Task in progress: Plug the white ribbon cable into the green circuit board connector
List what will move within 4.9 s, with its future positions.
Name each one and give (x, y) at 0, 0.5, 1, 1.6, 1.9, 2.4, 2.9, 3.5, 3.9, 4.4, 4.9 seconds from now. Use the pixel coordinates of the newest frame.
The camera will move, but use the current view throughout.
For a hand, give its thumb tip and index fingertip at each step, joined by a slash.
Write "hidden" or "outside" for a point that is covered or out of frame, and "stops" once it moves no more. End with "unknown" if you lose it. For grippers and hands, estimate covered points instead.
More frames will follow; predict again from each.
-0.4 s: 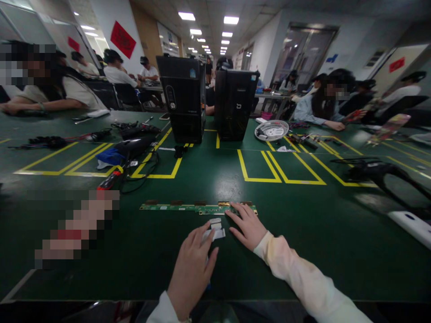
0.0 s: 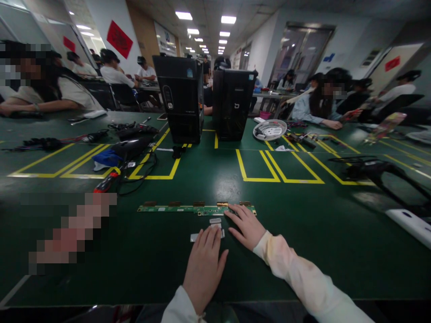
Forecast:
white ribbon cable: (215, 224) (217, 221) (218, 221) (218, 219) (218, 218) (219, 218) (219, 218) (201, 240) (201, 240) (200, 241) (238, 251)
long green circuit board: (197, 210) (198, 209) (197, 209) (198, 207) (198, 207) (199, 207) (199, 206) (199, 207) (199, 206) (199, 207) (240, 216)
left hand: (223, 249)/(223, 231) (227, 247)/(225, 228) (227, 246)/(225, 227) (226, 245)/(225, 225) (225, 246)/(225, 224) (224, 249)/(224, 224) (224, 246)/(224, 223) (187, 247)/(188, 228) (166, 247)/(163, 228) (168, 243)/(165, 226) (169, 243)/(165, 226)

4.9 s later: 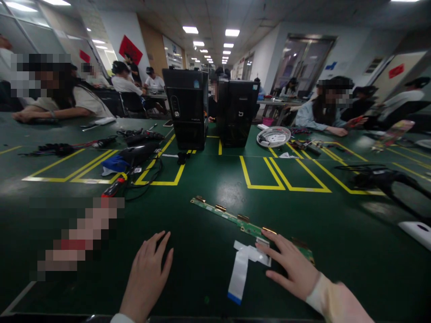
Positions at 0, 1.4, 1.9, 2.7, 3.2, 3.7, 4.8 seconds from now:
white ribbon cable: (242, 262) hidden (333, 203) (331, 209) (332, 211) (265, 219) (196, 264)
long green circuit board: (245, 225) hidden (354, 207) (358, 210) stops

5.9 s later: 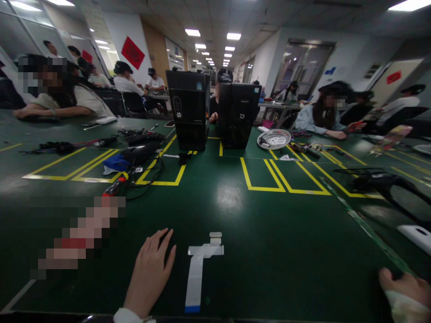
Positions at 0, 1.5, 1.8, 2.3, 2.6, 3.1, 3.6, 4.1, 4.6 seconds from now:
white ribbon cable: (197, 264) (197, 264) (197, 264) (197, 264) (197, 264) (197, 264) (197, 264) (197, 264) (221, 237)
long green circuit board: hidden hidden (313, 207) (247, 202) (216, 204) (199, 209) stops
left hand: (174, 247)/(172, 230) (175, 247)/(172, 230) (174, 247)/(172, 230) (174, 247)/(172, 230) (175, 247)/(172, 231) (175, 247)/(172, 230) (175, 248)/(172, 230) (186, 256)/(189, 236) (224, 262)/(228, 240)

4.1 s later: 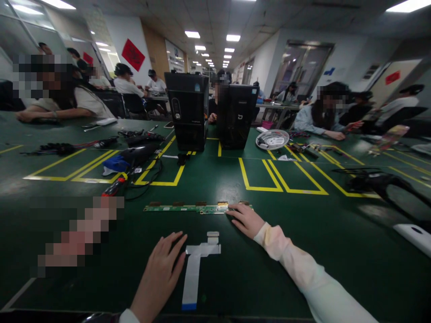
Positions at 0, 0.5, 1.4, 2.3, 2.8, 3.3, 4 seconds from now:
white ribbon cable: (194, 264) (219, 237) (220, 219) (219, 216) stops
left hand: (184, 255)/(187, 235) (221, 261)/(225, 239) (224, 242)/(226, 226) stops

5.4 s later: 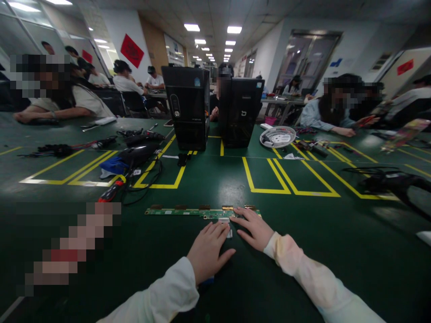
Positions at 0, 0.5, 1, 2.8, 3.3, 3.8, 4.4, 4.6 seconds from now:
white ribbon cable: (226, 225) (211, 260) (211, 260) (348, 239) (355, 240) (362, 241) (346, 243) (295, 243)
long green circuit board: (203, 214) (201, 215) (203, 216) (373, 236) (379, 234) (386, 231) stops
left hand: (235, 251)/(232, 227) (220, 236)/(222, 217) (172, 277)/(176, 250) (173, 256)/(172, 236) stops
right hand: (239, 231)/(230, 219) (239, 231)/(230, 218) (238, 229)/(228, 220) (365, 266)/(373, 253) unknown

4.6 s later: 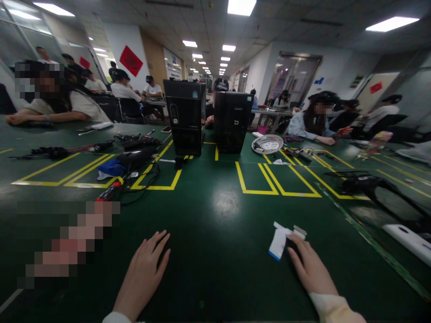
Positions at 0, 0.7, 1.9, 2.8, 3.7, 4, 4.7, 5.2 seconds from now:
white ribbon cable: (281, 237) (194, 265) (192, 268) stops
long green circuit board: (352, 222) (352, 222) (356, 227) (321, 219) (226, 204) (203, 213) (199, 214) (203, 213)
left hand: (169, 252)/(170, 235) (169, 251)/(170, 234) (169, 252)/(169, 234) (170, 251)/(169, 233) (169, 251)/(169, 233) (169, 251)/(170, 234) (170, 251)/(170, 234) (182, 252)/(182, 234)
right hand: (290, 248)/(287, 235) (203, 290)/(198, 263) (371, 254)/(403, 264) (378, 258)/(368, 246) (260, 218)/(260, 208) (241, 226)/(242, 213) (240, 229)/(232, 217) (233, 232)/(227, 220)

